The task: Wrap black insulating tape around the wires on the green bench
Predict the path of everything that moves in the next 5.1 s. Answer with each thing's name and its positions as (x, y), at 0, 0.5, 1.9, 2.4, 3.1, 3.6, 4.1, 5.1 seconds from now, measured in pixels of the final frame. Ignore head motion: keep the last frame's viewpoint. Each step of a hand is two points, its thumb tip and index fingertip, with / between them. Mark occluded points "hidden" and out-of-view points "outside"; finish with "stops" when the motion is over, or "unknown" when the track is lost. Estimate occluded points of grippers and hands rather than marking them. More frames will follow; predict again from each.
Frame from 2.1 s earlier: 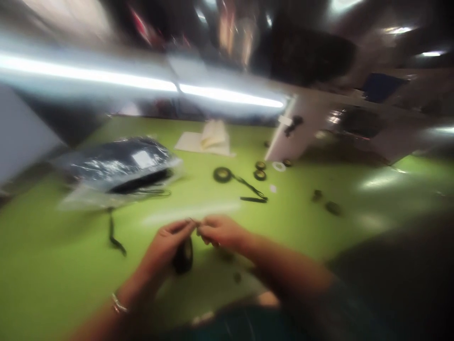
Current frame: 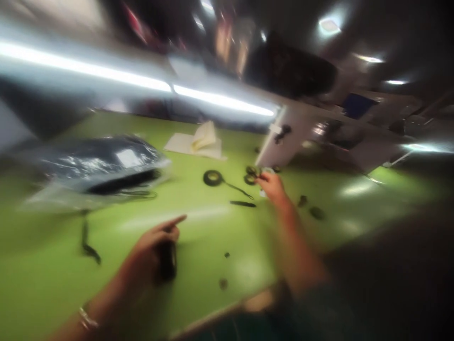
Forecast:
large black insulating tape roll: (167, 260) (166, 260) (168, 262) (167, 262) (167, 261) (167, 261) (170, 258) (178, 256)
short taped black wire: (256, 177) (237, 184) (236, 184) (236, 182) (241, 185) (238, 183) (241, 183) (237, 188)
left hand: (177, 235)/(185, 217) (179, 232)/(186, 219) (178, 236)/(186, 218) (178, 235)/(186, 218) (178, 235)/(186, 219) (178, 236)/(186, 220) (177, 235)/(186, 216) (184, 232)/(190, 232)
right hand: (256, 179)/(254, 180) (244, 190)/(236, 191) (238, 183)/(236, 183) (238, 183)/(236, 184) (246, 176)/(243, 176) (239, 182)/(239, 183) (243, 175)/(242, 179) (183, 224)/(183, 227)

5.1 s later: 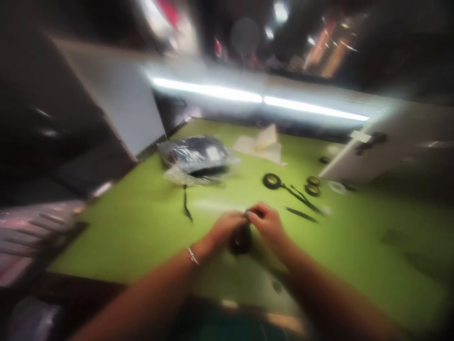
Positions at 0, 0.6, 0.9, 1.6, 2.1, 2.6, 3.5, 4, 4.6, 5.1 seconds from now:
large black insulating tape roll: (240, 239) (231, 231) (231, 227) (234, 230) (239, 222) (233, 241) (235, 230) (236, 230) (236, 227) (236, 226)
thin black wire pair: (211, 182) (215, 181) (217, 185) (223, 195) (223, 196) (238, 205) (220, 203) stops
left hand: (248, 220)/(251, 222) (236, 207)/(241, 213) (235, 205)/(239, 207) (240, 206)/(242, 204) (238, 203)/(240, 196) (247, 219)/(249, 223) (240, 208)/(240, 207) (242, 210)/(241, 209) (240, 208)/(241, 206) (239, 205)/(241, 209)
right hand: (247, 214)/(247, 217) (224, 188)/(223, 185) (231, 186)/(230, 190) (251, 222)/(250, 224) (236, 210)/(231, 204) (247, 195)/(242, 197) (241, 205)/(243, 206) (240, 207)/(242, 209) (240, 207)/(237, 203) (245, 209)/(241, 210)

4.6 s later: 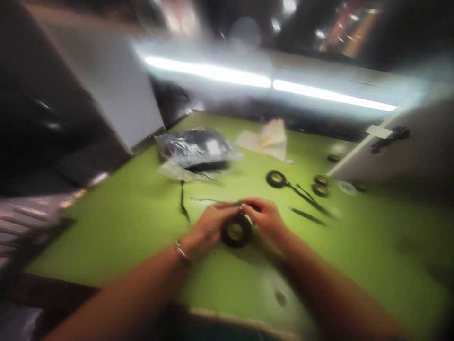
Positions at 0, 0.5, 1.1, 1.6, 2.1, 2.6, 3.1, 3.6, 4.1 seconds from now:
large black insulating tape roll: (236, 230) (236, 229) (233, 228) (245, 232) (227, 234) (227, 229) (229, 230) (226, 231) (226, 233)
left hand: (242, 208)/(243, 206) (241, 206)/(243, 210) (240, 205)/(241, 211) (245, 208)/(251, 205) (241, 205)/(238, 216) (239, 204)/(238, 213) stops
right hand: (242, 207)/(239, 203) (247, 209)/(242, 210) (246, 208)/(246, 217) (251, 207)/(249, 209) (244, 212)/(241, 214) (251, 202)/(249, 212) (246, 208)/(248, 215) (246, 208)/(248, 218) (245, 210)/(242, 208)

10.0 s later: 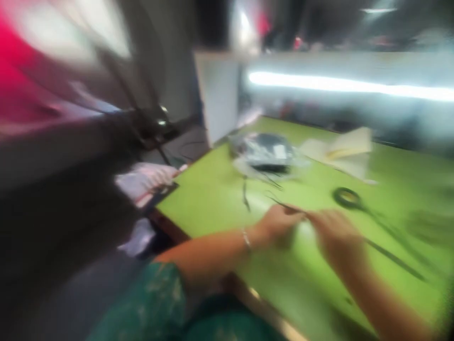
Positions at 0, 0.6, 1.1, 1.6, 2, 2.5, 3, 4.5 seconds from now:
left hand: (313, 217)/(313, 216) (307, 219)/(303, 227) (309, 213)/(304, 222) unknown

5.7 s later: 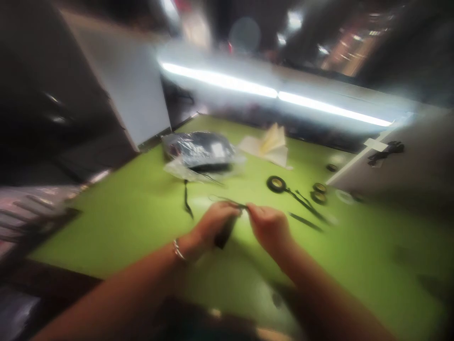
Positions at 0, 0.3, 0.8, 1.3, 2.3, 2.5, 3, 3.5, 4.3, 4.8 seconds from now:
left hand: (243, 211)/(243, 214) (241, 204)/(240, 215) (245, 206)/(245, 217) (243, 216)/(246, 214) (242, 206)/(239, 218) (249, 212)/(248, 213) (243, 216)/(247, 216) (239, 202)/(241, 216) (240, 204)/(239, 215) (245, 213)/(245, 212)
right hand: (254, 210)/(249, 212) (254, 210)/(244, 204) (247, 213)/(244, 218) (249, 209)/(247, 214) (245, 215)/(241, 212) (248, 214)/(246, 220) (251, 209)/(249, 216) (248, 211)/(244, 214) (243, 214)/(240, 213) (248, 212)/(246, 221)

